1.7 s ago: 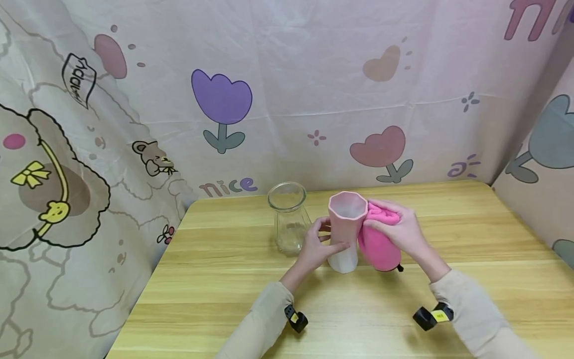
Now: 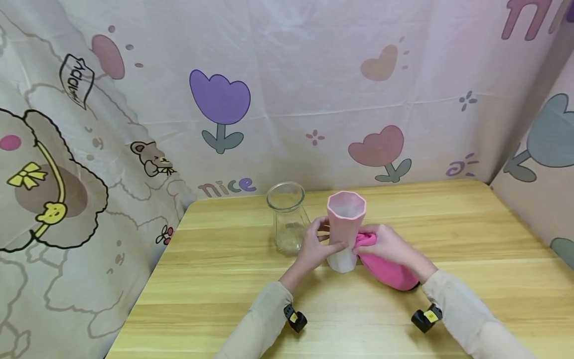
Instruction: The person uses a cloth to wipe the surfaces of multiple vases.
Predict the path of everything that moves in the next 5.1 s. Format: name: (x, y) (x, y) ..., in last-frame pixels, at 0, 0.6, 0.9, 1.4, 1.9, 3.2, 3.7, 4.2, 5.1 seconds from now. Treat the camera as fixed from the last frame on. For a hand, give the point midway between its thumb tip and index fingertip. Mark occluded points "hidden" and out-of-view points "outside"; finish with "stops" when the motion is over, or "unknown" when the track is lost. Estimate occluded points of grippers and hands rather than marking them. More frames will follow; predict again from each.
pink cloth with black trim: (387, 267) (395, 257) (394, 251) (394, 252) (393, 253) (377, 243) (382, 263) (383, 268) (390, 268)
right hand: (347, 245) (367, 228) (375, 221) (373, 223) (373, 224) (360, 217) (351, 239) (348, 246) (353, 246)

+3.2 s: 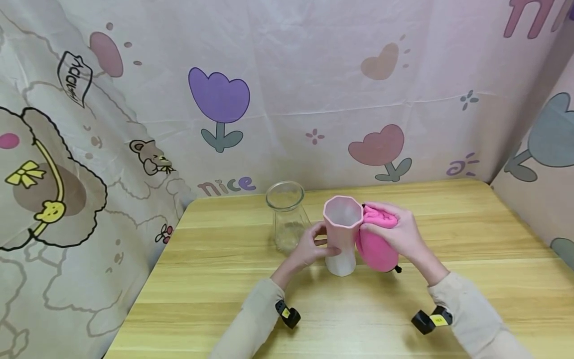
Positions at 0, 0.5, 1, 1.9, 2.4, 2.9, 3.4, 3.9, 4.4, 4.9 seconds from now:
pink cloth with black trim: (377, 242) (381, 262) (382, 267) (390, 267) (380, 237) (381, 259) (382, 266) (383, 267) (391, 273) (392, 262)
right hand: (360, 216) (350, 238) (347, 246) (352, 246) (361, 215) (350, 238) (347, 245) (347, 246) (351, 254) (363, 235)

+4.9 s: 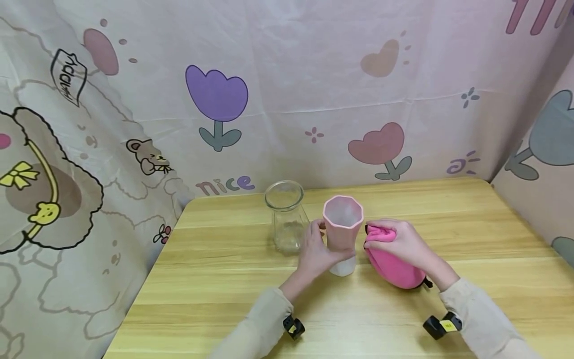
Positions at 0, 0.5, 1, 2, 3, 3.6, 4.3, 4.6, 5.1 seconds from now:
pink cloth with black trim: (393, 262) (393, 262) (395, 263) (390, 248) (379, 253) (384, 264) (394, 273) (384, 238) (377, 258)
right hand: (364, 235) (364, 234) (366, 234) (369, 221) (353, 229) (349, 240) (356, 244) (363, 211) (351, 233)

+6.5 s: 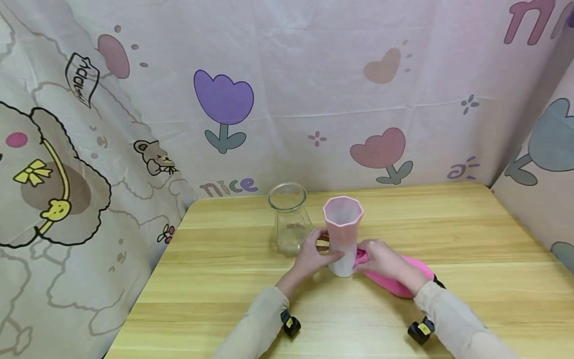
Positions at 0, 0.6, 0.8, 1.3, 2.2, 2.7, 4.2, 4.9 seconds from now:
pink and white vase: (343, 237) (343, 237) (343, 236) (344, 236) (345, 230) (347, 223) (348, 206) (349, 204)
pink cloth with black trim: (395, 279) (393, 257) (394, 252) (395, 253) (394, 257) stops
left hand: (335, 244) (335, 244) (335, 246) (336, 246) (338, 239) (340, 231) (336, 212) (325, 230)
right hand: (347, 265) (375, 226) (382, 221) (386, 222) (384, 227) stops

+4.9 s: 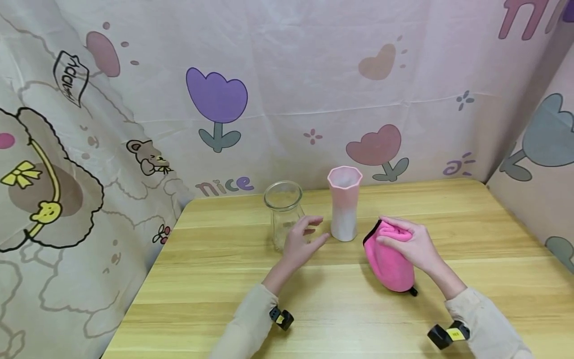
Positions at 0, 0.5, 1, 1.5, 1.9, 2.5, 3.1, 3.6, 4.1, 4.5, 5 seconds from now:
clear glass vase: (285, 216) (285, 216) (285, 216) (288, 219) (300, 228) (323, 245) (330, 250) stops
pink cloth with black trim: (389, 258) (389, 258) (388, 257) (390, 258) (389, 258) (387, 258) (371, 247) (370, 257) (382, 271) stops
left hand: (321, 228) (281, 232) (273, 221) (279, 223) (289, 231) (312, 244) (320, 249) stops
right hand: (377, 229) (377, 229) (375, 229) (376, 229) (375, 229) (373, 230) (353, 222) (343, 231) (344, 245) (341, 253) (341, 252)

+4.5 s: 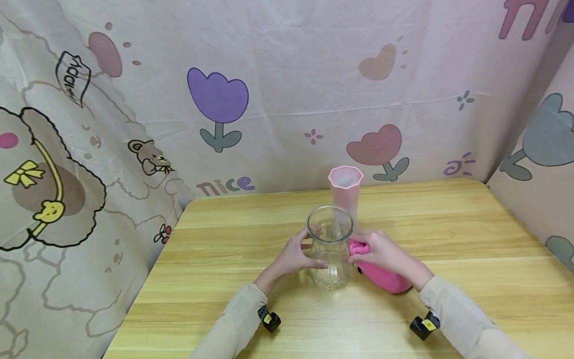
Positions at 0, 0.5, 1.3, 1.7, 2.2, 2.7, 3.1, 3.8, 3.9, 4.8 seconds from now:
pink cloth with black trim: (381, 272) (382, 274) (375, 245) (369, 259) (376, 266) (385, 278) (384, 280) (387, 267) stops
right hand: (342, 252) (342, 251) (353, 220) (343, 233) (344, 242) (345, 250) (344, 255) (356, 237) (355, 237) (360, 237)

